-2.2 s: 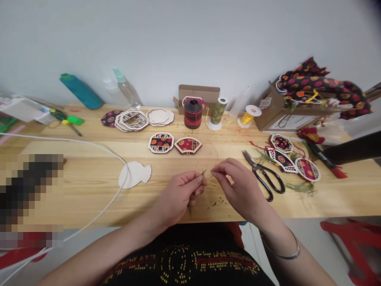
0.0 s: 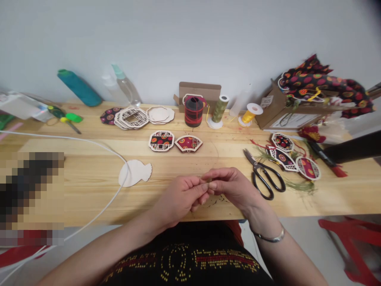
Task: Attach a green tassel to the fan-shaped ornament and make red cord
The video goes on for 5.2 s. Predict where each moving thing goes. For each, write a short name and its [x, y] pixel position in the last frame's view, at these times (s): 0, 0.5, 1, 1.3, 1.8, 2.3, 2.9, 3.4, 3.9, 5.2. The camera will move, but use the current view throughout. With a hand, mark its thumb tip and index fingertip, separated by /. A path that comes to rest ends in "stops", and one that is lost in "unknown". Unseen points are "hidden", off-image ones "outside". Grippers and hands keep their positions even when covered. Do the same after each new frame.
left hand: [211, 185]/[210, 196] [213, 188]/[217, 197] [212, 181]/[217, 194] [209, 178]/[217, 189] [206, 175]/[217, 183] [208, 178]/[213, 187] [204, 173]/[208, 179] [205, 175]/[209, 186] [208, 178]/[217, 187] [210, 179]/[220, 191]
right hand: [208, 186]/[203, 178] [210, 184]/[214, 188] [211, 178]/[215, 184] [214, 173]/[216, 178] [214, 172]/[217, 176] [216, 173]/[219, 178] [213, 176]/[215, 180] [208, 177]/[212, 181] [208, 179]/[211, 183] [211, 177]/[216, 181]

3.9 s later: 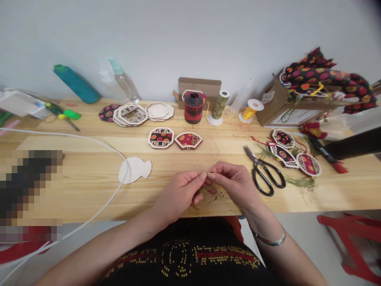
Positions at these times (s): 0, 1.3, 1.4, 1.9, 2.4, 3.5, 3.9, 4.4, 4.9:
green tassel thread bundle: [205, 183] [210, 186] [210, 186] [208, 186] [206, 179] [203, 180] [198, 175] [193, 172] [195, 170]
left hand: [208, 174]/[217, 183] [210, 176]/[220, 187] [209, 175]/[219, 184] [209, 174]/[217, 189] [207, 175]/[212, 188] [207, 171]/[213, 184] [202, 166]/[203, 176] [193, 154]/[194, 160] [200, 154]/[206, 163]
right hand: [208, 175]/[211, 179] [210, 173]/[216, 177] [212, 172]/[215, 174] [209, 173]/[212, 176] [208, 174]/[212, 180] [208, 170]/[211, 177] [219, 165]/[215, 163] [204, 193]/[209, 198] [205, 176]/[207, 145]

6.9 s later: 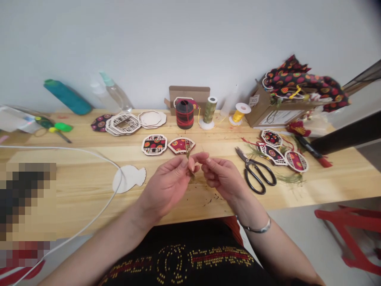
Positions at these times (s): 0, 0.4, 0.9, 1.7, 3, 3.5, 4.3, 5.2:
green tassel thread bundle: [189, 165] [187, 169] [189, 172] [194, 167] [199, 171] [189, 169] [183, 157] [195, 164]
left hand: [190, 160]/[193, 172] [188, 158]/[189, 168] [192, 157]/[194, 163] [198, 165]/[198, 175] [202, 170]/[205, 180] [189, 159]/[195, 168] [164, 144]/[166, 149] [197, 167]/[201, 179]
right hand: [204, 159]/[200, 164] [210, 158]/[211, 163] [201, 201]/[196, 206] [207, 162]/[203, 167] [206, 163]/[206, 167] [201, 165]/[192, 153] [205, 163]/[206, 170] [195, 167]/[192, 167]

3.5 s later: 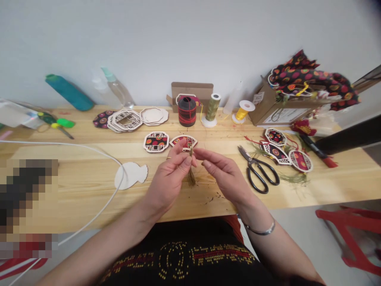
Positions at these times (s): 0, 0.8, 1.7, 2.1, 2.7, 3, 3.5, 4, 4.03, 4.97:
green tassel thread bundle: [192, 167] [186, 155] [198, 162] [198, 167] [203, 167] [199, 167] [200, 178] [195, 189] [195, 190] [205, 178]
left hand: [192, 157]/[197, 167] [167, 142]/[168, 146] [199, 165]/[203, 178] [201, 168]/[204, 181] [192, 166]/[196, 154] [207, 179]/[216, 191] [206, 178]/[204, 184] [202, 173]/[201, 177] [202, 173]/[201, 177] [204, 187]/[198, 202]
right hand: [203, 163]/[194, 150] [207, 161]/[208, 168] [198, 165]/[194, 165] [201, 163]/[206, 171] [215, 151]/[220, 159] [211, 159]/[214, 164] [205, 195]/[201, 201] [197, 221]/[196, 226] [196, 223]/[196, 227] [203, 155]/[202, 162]

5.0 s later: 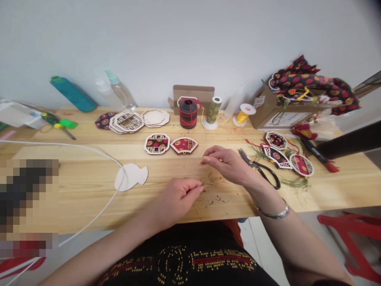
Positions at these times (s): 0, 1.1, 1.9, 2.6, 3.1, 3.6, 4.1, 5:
green tassel thread bundle: [205, 181] [192, 181] [195, 183] [194, 184] [192, 183] [192, 183] [192, 184] [201, 187]
left hand: [205, 189]/[198, 205] [196, 173]/[196, 182] [199, 175]/[201, 183] [200, 175]/[201, 182] [199, 173]/[201, 176] [198, 172]/[201, 176] [199, 172]/[201, 177] [205, 182]/[208, 191]
right hand: [204, 158]/[202, 165] [199, 175]/[200, 183] [225, 160]/[227, 165] [204, 183]/[200, 186] [200, 193]/[197, 198] [198, 196]/[197, 204] [196, 198]/[196, 203] [203, 178]/[204, 181]

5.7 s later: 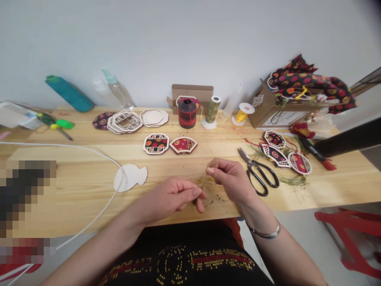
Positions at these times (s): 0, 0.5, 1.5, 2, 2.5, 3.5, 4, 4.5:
green tassel thread bundle: [204, 182] [198, 183] [194, 188] [189, 190] [187, 192] [185, 192] [184, 195] [176, 191]
black scissors: [256, 169] [256, 169] [256, 169] [253, 167] [253, 168] [221, 189] [216, 186] [223, 207]
left hand: [201, 190]/[205, 207] [197, 168]/[201, 164] [205, 176]/[206, 182] [201, 174]/[204, 177] [196, 174]/[198, 177] [195, 174]/[198, 177] [196, 177]/[200, 180] [184, 167]/[186, 168]
right hand: [206, 170]/[212, 176] [203, 174]/[207, 179] [205, 166]/[207, 169] [254, 174]/[253, 168] [260, 177]/[259, 167] [223, 185]/[216, 204] [216, 187]/[212, 201] [219, 225]/[233, 220]

